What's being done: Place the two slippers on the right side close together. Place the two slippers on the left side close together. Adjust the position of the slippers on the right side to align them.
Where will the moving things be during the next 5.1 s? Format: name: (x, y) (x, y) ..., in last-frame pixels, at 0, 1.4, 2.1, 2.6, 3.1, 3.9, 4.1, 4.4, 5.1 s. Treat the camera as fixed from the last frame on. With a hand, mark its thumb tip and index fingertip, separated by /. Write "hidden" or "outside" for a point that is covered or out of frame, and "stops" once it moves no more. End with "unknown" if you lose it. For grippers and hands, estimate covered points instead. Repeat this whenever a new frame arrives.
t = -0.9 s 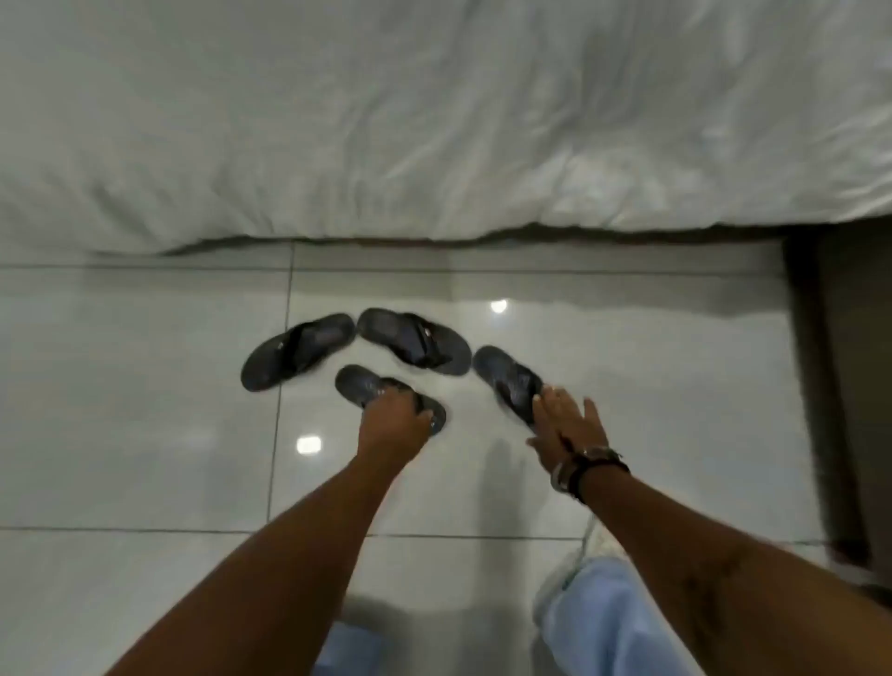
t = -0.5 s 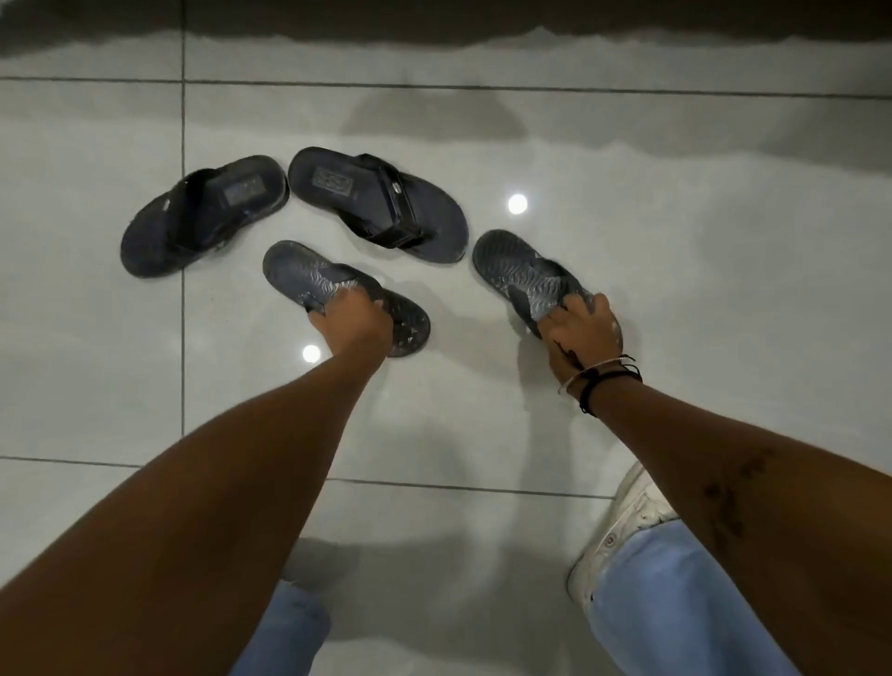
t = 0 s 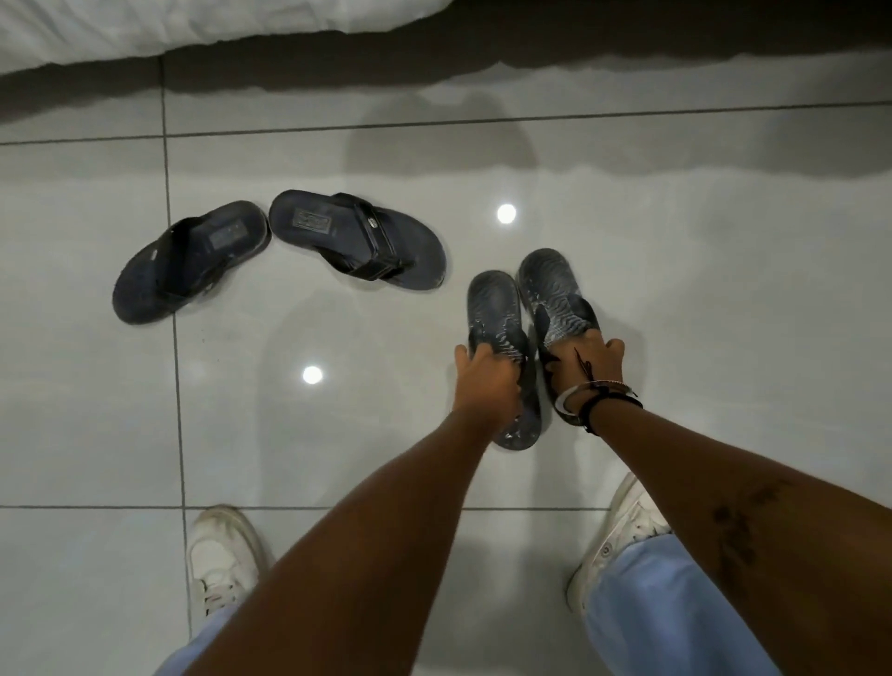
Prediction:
patterned black flip-flop: (502, 360) (395, 343) (395, 343) (395, 343) (395, 343) (489, 364) (488, 353) (507, 238) (510, 211)
patterned black flip-flop: (562, 332) (497, 324) (497, 324) (497, 324) (497, 324) (553, 340) (542, 325) (557, 210) (572, 203)
black flip-flop with heel label: (190, 261) (256, 327) (233, 306) (113, 223) (56, 224) (134, 219) stops
black flip-flop with heel label: (358, 240) (332, 322) (303, 312) (193, 226) (147, 225) (205, 220) stops
left hand: (508, 389)/(503, 391) (267, 339)/(268, 345) (266, 317)/(256, 320) (153, 225)/(143, 229) (115, 206)/(80, 213) (384, 347)/(370, 260) (378, 348)/(362, 262) (382, 342)/(365, 259) (385, 343)/(367, 257)
right hand: (558, 360)/(554, 359) (282, 348)/(282, 361) (414, 333)/(392, 264) (400, 314)/(379, 248) (359, 288)/(343, 245) (522, 365)/(531, 358) (521, 345)/(525, 350) (539, 231)/(555, 227) (550, 214)/(556, 209)

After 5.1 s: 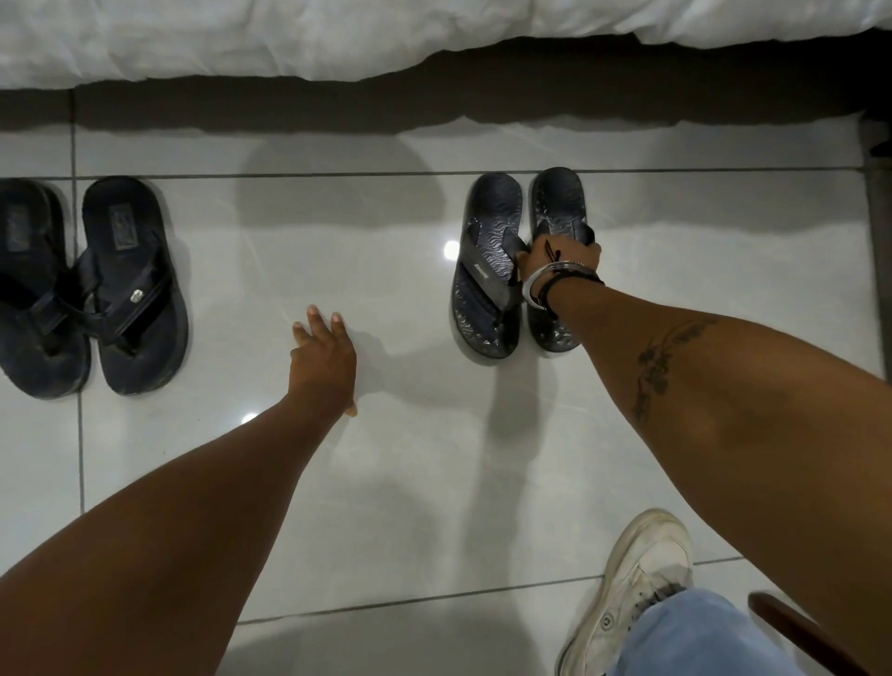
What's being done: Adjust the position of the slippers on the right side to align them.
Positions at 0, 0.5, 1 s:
left hand: (355, 411)/(330, 314) (353, 410)/(330, 314) (370, 345)/(324, 287)
right hand: (529, 266)/(532, 260) (525, 262)/(531, 266) (521, 237)/(537, 254)

